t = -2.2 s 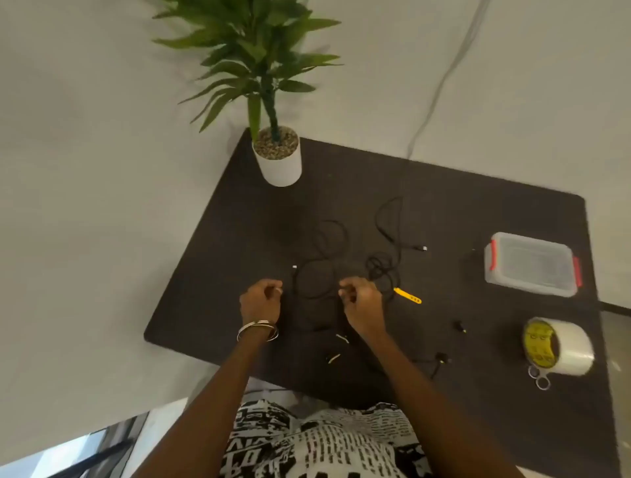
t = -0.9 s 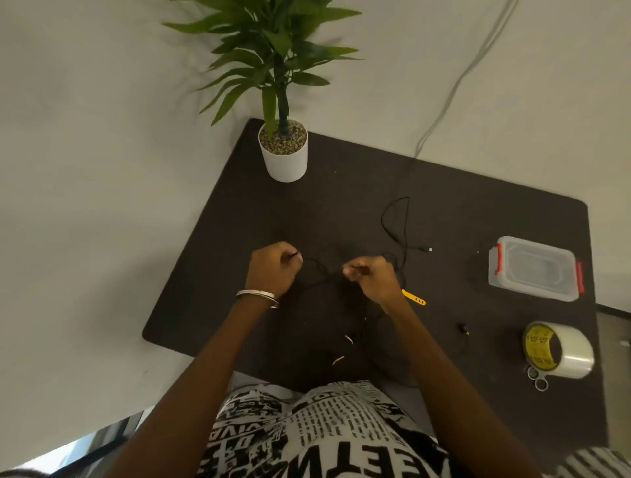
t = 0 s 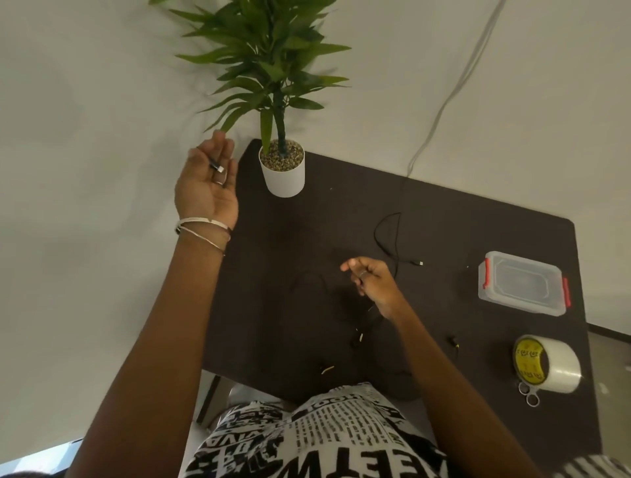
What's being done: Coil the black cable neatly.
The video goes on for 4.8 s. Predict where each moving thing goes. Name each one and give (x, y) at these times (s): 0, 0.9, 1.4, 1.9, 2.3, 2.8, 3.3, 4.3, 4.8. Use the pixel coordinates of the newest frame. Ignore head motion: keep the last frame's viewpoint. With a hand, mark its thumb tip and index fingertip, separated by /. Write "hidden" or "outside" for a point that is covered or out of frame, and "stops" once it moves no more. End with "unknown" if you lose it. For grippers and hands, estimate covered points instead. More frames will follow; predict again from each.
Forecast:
black cable with gold-trimmed ends: (306, 264) (313, 253) (271, 191) (297, 240) (295, 243) (307, 257) (296, 245) (316, 277) (315, 263)
left hand: (204, 149)/(218, 144) (294, 228)/(297, 236) (184, 169)/(195, 169) (281, 212)/(296, 222) (291, 202)/(317, 192) (307, 245)/(306, 222) (298, 223)/(308, 200) (324, 261)/(351, 254) (312, 257)/(315, 237)
right hand: (353, 259)/(342, 270) (311, 248)/(305, 240) (362, 234)/(354, 239) (318, 222)/(310, 203) (299, 239)/(291, 248) (326, 241)/(323, 246) (306, 270)/(297, 279) (337, 228)/(329, 233) (333, 260)/(330, 263)

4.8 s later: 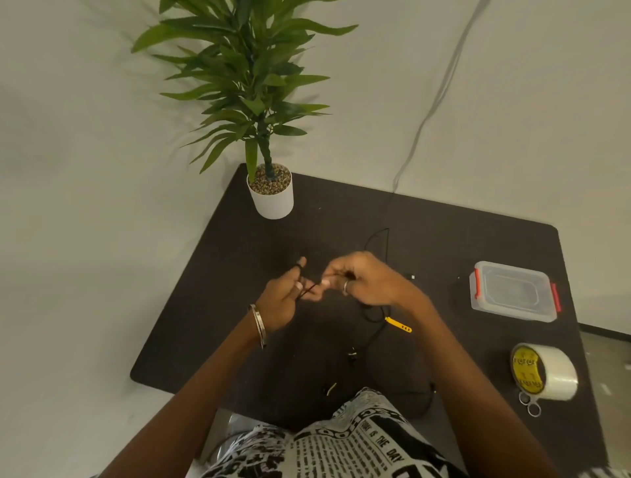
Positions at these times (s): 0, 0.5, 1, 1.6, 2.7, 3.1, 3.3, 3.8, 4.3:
black cable with gold-trimmed ends: (307, 286) (300, 262) (316, 295) (297, 286) (327, 304) (322, 308) (326, 307) (326, 310) (334, 295)
left hand: (304, 280)/(306, 259) (303, 253)/(318, 232) (327, 291)/(341, 279) (296, 279)/(300, 263) (327, 310)/(342, 315) (324, 303)/(343, 313) (324, 296)/(335, 302) (326, 292)/(327, 299) (326, 273)/(327, 273)
right hand: (324, 282)/(322, 286) (312, 294)/(301, 302) (330, 240)/(330, 244) (316, 296)/(315, 300) (338, 295)/(328, 285) (334, 295)/(321, 285) (335, 289)/(330, 290) (346, 289)/(337, 284) (353, 271)/(326, 287)

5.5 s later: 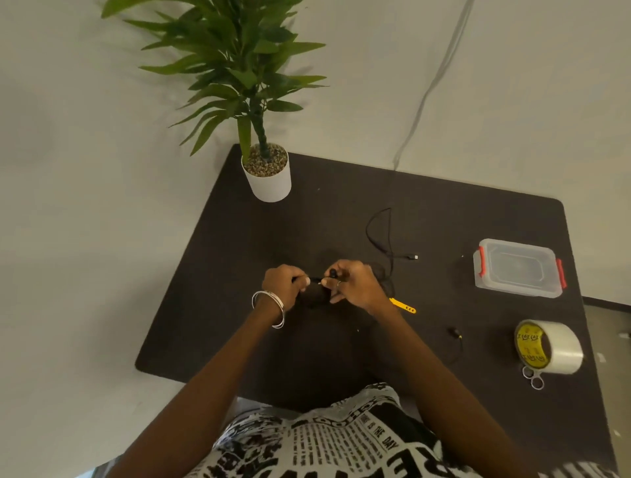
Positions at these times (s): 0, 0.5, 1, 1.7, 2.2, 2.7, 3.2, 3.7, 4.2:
black cable with gold-trimmed ends: (315, 291) (292, 285) (290, 288) (307, 292) stops
black earphones with yellow tie: (386, 288) (386, 288) (386, 288) (386, 295) (398, 291) (425, 274) (429, 263) (432, 274) (450, 260)
left hand: (306, 278)/(306, 285) (294, 282)/(291, 281) (285, 278)/(286, 276) (334, 272)/(340, 268) (371, 301)/(394, 278) (392, 278)/(391, 280) (406, 253)/(401, 259) (415, 253)/(414, 254) (383, 243)/(388, 251)
right hand: (325, 281)/(327, 279) (306, 282)/(314, 284) (308, 290)/(314, 273) (384, 307)/(396, 323) (396, 303)/(401, 309) (450, 274)/(446, 271) (432, 253)/(424, 265) (411, 263)/(406, 248) (492, 262)/(489, 261)

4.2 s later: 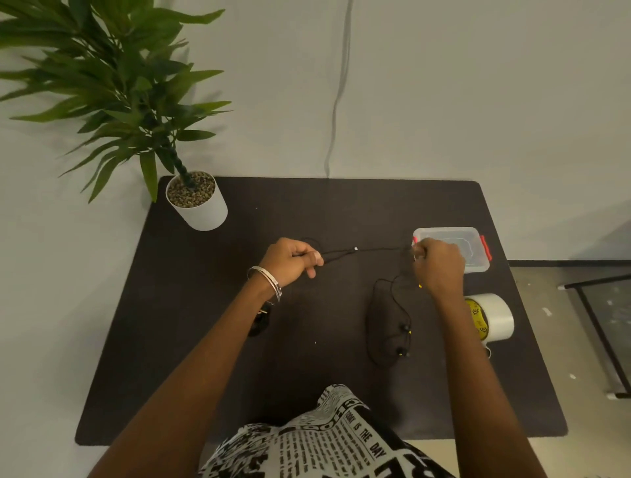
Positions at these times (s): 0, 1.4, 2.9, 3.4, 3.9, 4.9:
black earphones with yellow tie: (380, 258) (355, 258) (359, 264) (338, 271) (338, 275) (318, 270)
left hand: (317, 253)/(323, 260) (330, 226)/(333, 243) (340, 232)/(360, 247) (318, 214)/(335, 214) (326, 251)/(323, 230) (310, 236)/(303, 208)
right hand: (420, 251)/(418, 251) (348, 235)/(344, 234) (351, 238)/(338, 229) (331, 274)/(321, 278) (346, 278)/(345, 284) (330, 291)/(323, 301)

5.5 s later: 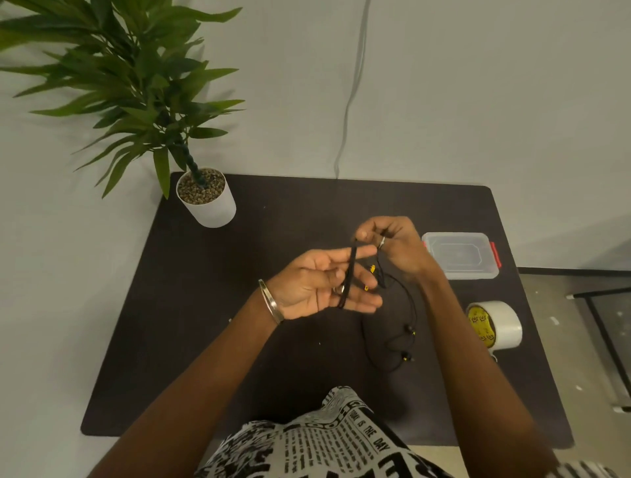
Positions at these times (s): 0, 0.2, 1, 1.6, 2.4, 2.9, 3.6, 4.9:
black earphones with yellow tie: (352, 278) (333, 257) (356, 265) (334, 249) (345, 238) (319, 218) (302, 240) (303, 261)
left hand: (352, 275)/(381, 253) (333, 243)/(344, 218) (350, 282)/(379, 262) (335, 242)/(360, 223) (339, 238)/(362, 219) (307, 206)/(329, 184) (295, 211)/(285, 189) (292, 240)/(308, 232)
right hand: (357, 238)/(354, 241) (333, 277)/(327, 289) (363, 251)/(359, 235) (338, 253)/(337, 259) (360, 208)/(342, 195) (338, 247)/(329, 265) (340, 260)/(337, 279) (357, 303)/(345, 288)

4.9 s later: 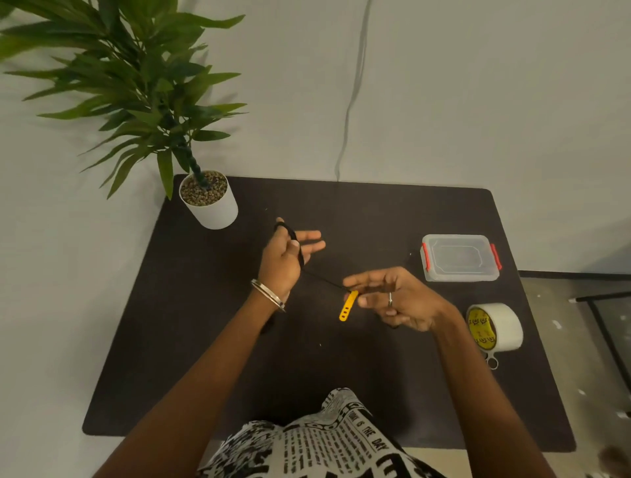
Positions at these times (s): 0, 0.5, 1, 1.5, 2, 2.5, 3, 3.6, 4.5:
black earphones with yellow tie: (304, 261) (341, 280) (339, 267) (312, 264) (348, 301) (318, 251) (326, 284) (329, 290) (338, 304)
left hand: (292, 241)/(309, 232) (339, 283)/(357, 274) (347, 269)/(371, 255) (308, 252)/(317, 232) (350, 310)/(372, 295) (314, 233)/(338, 227) (327, 274)/(337, 270) (332, 292)/(346, 295) (336, 292)/(337, 284)
right hand: (357, 303)/(345, 288) (374, 247)/(368, 251) (352, 272)/(345, 280) (353, 308)/(340, 313) (362, 274)/(357, 264) (335, 293)/(323, 294) (343, 294)/(326, 290) (337, 282)/(324, 275) (347, 290)/(343, 293)

